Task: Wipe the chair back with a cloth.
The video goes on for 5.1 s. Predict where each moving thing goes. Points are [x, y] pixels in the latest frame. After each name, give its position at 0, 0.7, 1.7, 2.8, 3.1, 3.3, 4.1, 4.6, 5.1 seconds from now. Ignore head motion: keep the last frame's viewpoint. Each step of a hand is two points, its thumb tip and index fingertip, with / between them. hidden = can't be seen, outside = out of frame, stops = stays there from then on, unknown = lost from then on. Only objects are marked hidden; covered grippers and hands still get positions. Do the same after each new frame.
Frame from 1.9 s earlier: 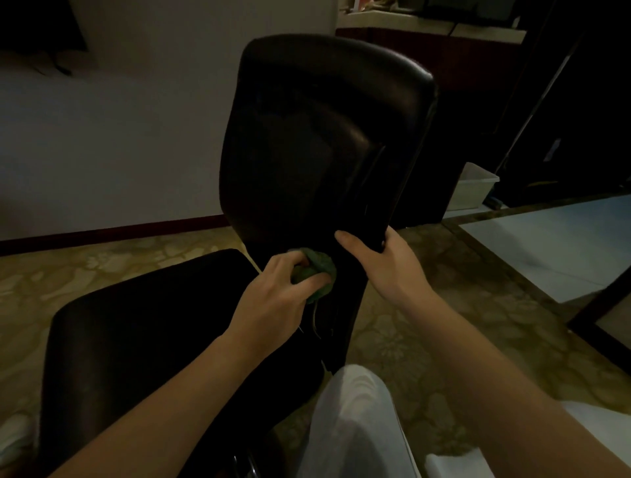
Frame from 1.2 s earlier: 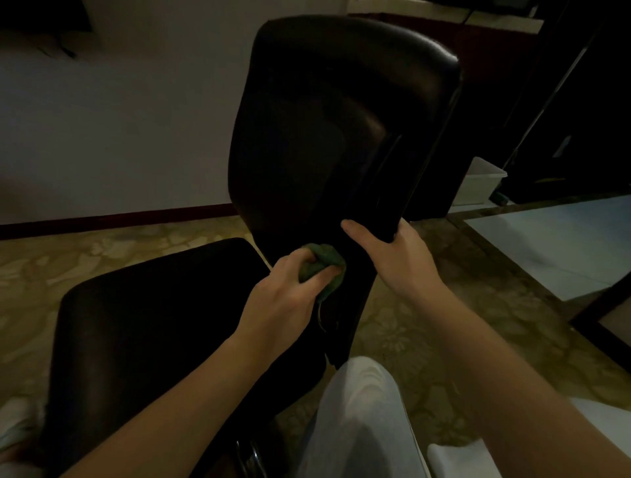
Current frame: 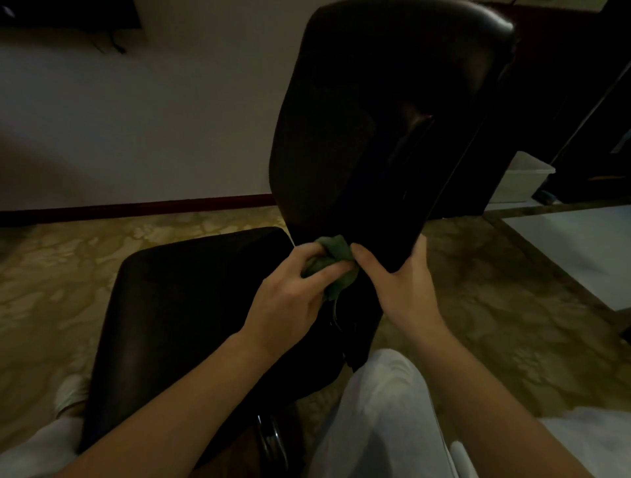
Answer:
green cloth: [334, 265] [327, 293] [327, 273] [322, 306] [324, 323] [319, 298] [317, 310] [320, 330] [323, 323]
black leather swivel chair: [330, 223] [320, 229] [320, 229] [327, 236] stops
left hand: [328, 279]/[343, 260] [323, 305]/[336, 288] [318, 286]/[335, 265] [320, 318]/[329, 305] [321, 333]/[331, 322] [315, 312]/[327, 293] [312, 324]/[325, 309] [317, 341]/[328, 330] [320, 335]/[331, 321]
right hand: [355, 245]/[395, 226] [349, 253]/[387, 238] [375, 263]/[379, 259] [374, 266]/[381, 261] [375, 266]/[381, 260] [375, 266]/[382, 259] [375, 267]/[383, 256] [373, 267]/[382, 260] [368, 269]/[382, 259]

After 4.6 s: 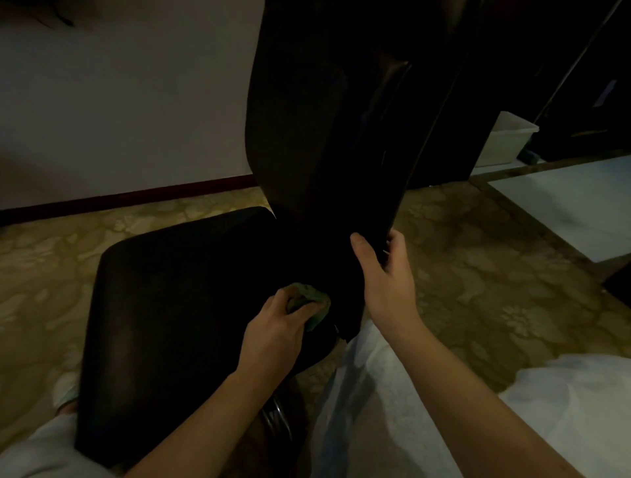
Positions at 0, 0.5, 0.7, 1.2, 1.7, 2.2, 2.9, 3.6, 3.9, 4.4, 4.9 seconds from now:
green cloth: [309, 305] [311, 297] [317, 314] [313, 299] [331, 316] [334, 317] [343, 234] [374, 181] [360, 202] [363, 199] [354, 200]
black leather swivel chair: [304, 208] [302, 208] [301, 209] [300, 208] [303, 210] [301, 212] [302, 198] [302, 171] [303, 179] [304, 183] [303, 184]
left hand: [306, 316]/[317, 304] [308, 310]/[320, 295] [312, 326]/[325, 310] [308, 309]/[318, 295] [328, 331]/[337, 319] [334, 325]/[341, 317] [333, 242]/[345, 209] [371, 201]/[376, 173] [358, 215]/[364, 189] [361, 215]/[368, 190] [347, 217]/[355, 190]
right hand: [356, 235]/[366, 227] [351, 237]/[365, 227] [334, 251]/[368, 226] [342, 251]/[368, 228] [359, 247]/[367, 230] [367, 242]/[365, 234] [398, 157]/[376, 160] [413, 66]/[396, 83] [418, 92]/[390, 109] [401, 124]/[388, 128] [382, 149]/[387, 142]

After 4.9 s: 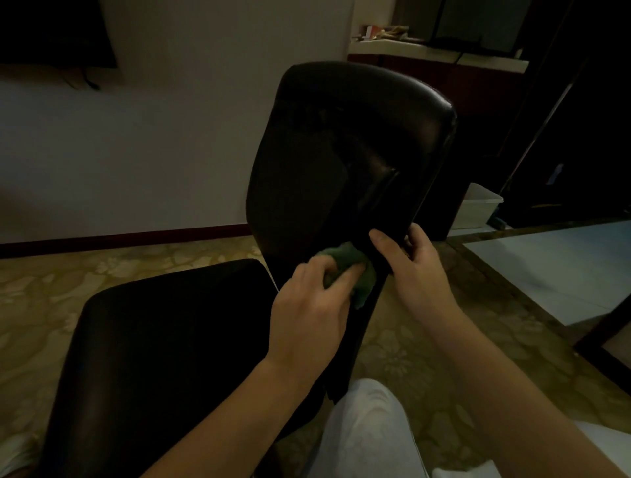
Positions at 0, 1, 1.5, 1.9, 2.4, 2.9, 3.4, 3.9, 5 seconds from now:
green cloth: [350, 271] [346, 277] [334, 310] [342, 295] [350, 291] [349, 293] [337, 324] [349, 290] [340, 351]
left hand: [344, 286]/[351, 262] [346, 289]/[355, 271] [337, 323]/[340, 316] [347, 304]/[349, 297] [353, 297]/[358, 284] [343, 307]/[349, 285] [330, 329]/[335, 321] [343, 299]/[345, 291] [339, 360]/[336, 347]
right hand: [375, 232]/[378, 225] [362, 237]/[381, 227] [369, 237]/[380, 231] [372, 239]/[381, 231] [370, 242]/[380, 232] [375, 241]/[378, 234] [372, 245]/[376, 234] [356, 259]/[376, 230] [368, 259]/[376, 237]

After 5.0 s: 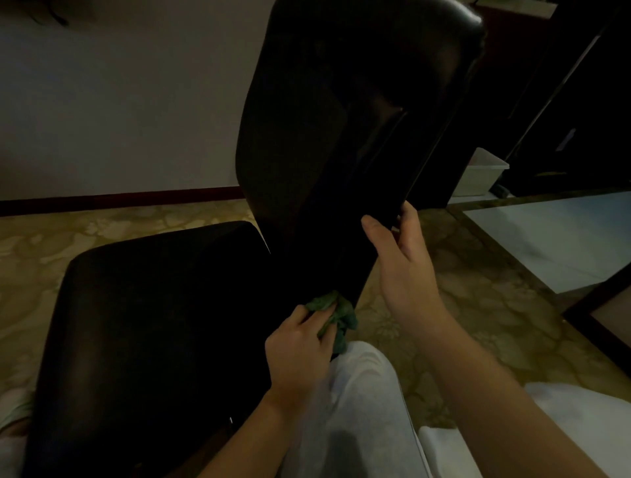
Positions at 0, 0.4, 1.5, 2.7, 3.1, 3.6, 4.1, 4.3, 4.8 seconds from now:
green cloth: [333, 315] [338, 300] [329, 327] [322, 343] [312, 348] [276, 341] [213, 337] [190, 347] [175, 355]
black leather swivel chair: [306, 220] [302, 221] [297, 221] [296, 225] [294, 227] [289, 223] [271, 219] [249, 220] [249, 220]
left hand: [332, 324]/[329, 311] [337, 304]/[339, 288] [325, 333]/[324, 325] [319, 354]/[321, 344] [313, 362]/[315, 345] [277, 340]/[278, 320] [211, 339]/[212, 318] [182, 335]/[183, 316] [179, 353]/[184, 349]
right hand: [366, 217]/[376, 193] [363, 228]/[380, 194] [343, 260]/[359, 240] [344, 263]/[359, 241] [331, 268]/[361, 240] [316, 258]/[362, 221] [317, 273]/[348, 251] [254, 317]/[276, 285] [178, 356]/[191, 337]

